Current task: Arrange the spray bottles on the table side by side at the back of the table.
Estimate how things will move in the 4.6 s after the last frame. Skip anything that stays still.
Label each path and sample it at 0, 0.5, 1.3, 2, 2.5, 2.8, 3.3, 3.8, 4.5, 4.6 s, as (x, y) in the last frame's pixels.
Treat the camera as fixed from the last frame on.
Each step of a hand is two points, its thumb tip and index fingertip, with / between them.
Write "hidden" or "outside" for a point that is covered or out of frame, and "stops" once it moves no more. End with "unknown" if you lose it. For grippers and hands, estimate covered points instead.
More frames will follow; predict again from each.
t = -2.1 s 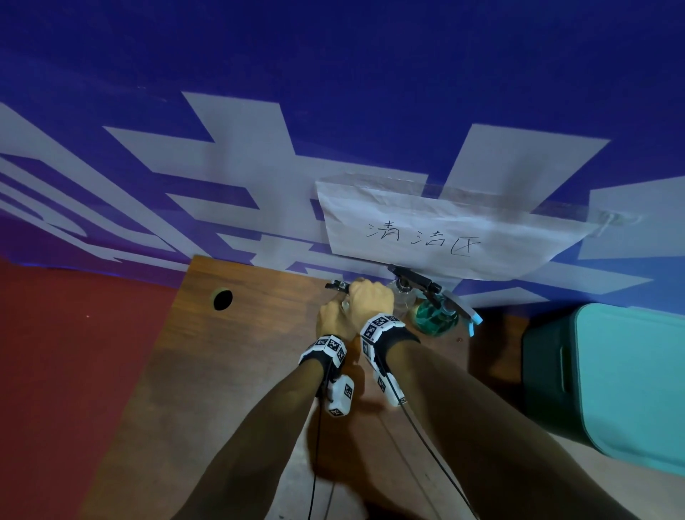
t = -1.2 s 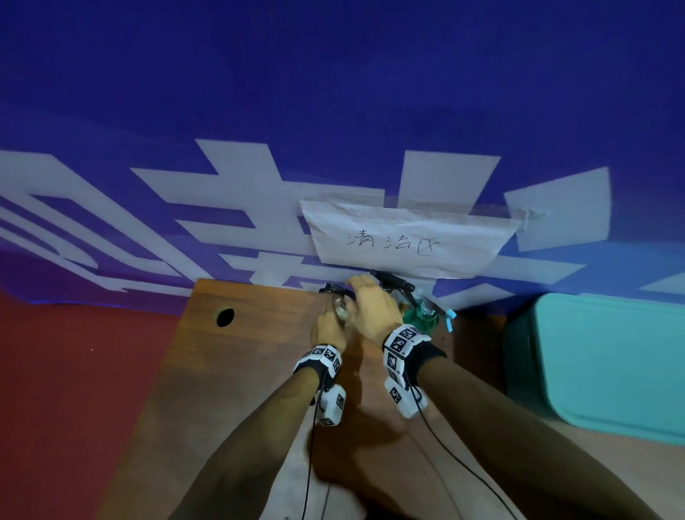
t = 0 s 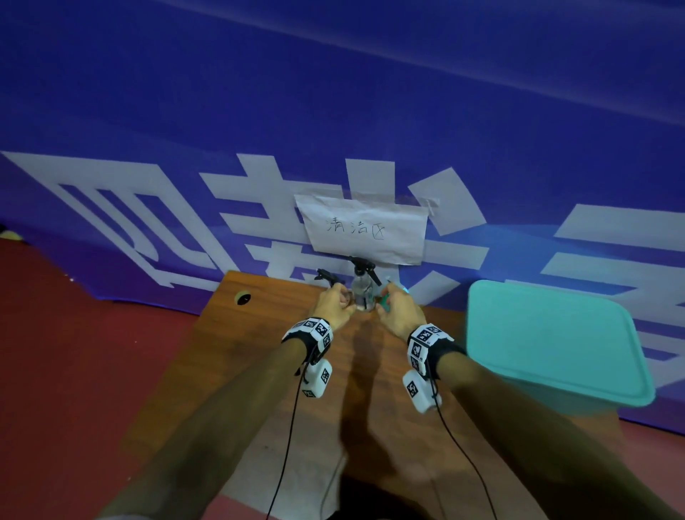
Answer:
left hand: (356, 308)/(349, 296) (354, 293)/(347, 279) (353, 284)/(357, 277) (357, 283)/(359, 282) (352, 283)/(354, 283) (352, 281)/(350, 284) (354, 287)/(358, 285) (364, 291)/(355, 276) (395, 315)/(387, 292) (393, 316)/(388, 293)
right hand: (379, 307)/(382, 296) (358, 272)/(366, 263) (356, 273)/(358, 265) (355, 269)/(360, 266) (356, 268)/(356, 264) (354, 270)/(354, 266) (354, 273)/(357, 269) (369, 275)/(379, 263) (389, 289)/(395, 279) (390, 289)/(394, 282)

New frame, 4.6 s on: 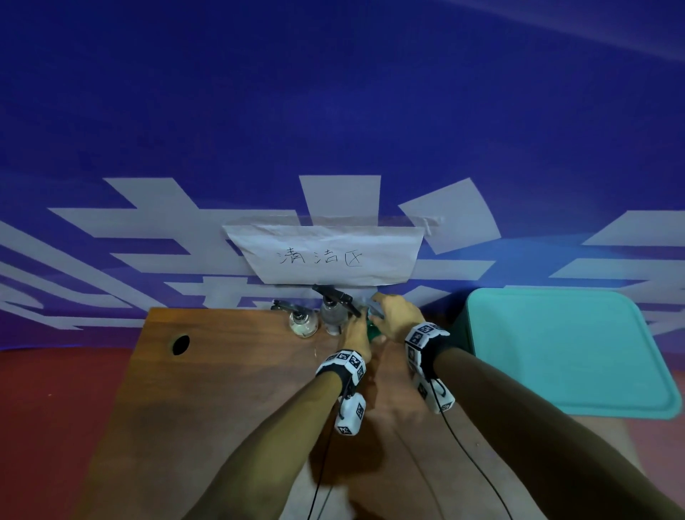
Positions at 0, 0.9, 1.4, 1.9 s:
green spray bottle with blue nozzle: (374, 326) (364, 310) (362, 311) (364, 320)
left hand: (379, 342)/(367, 313) (374, 340)/(372, 327) (374, 337)/(372, 333) (368, 340)/(369, 328)

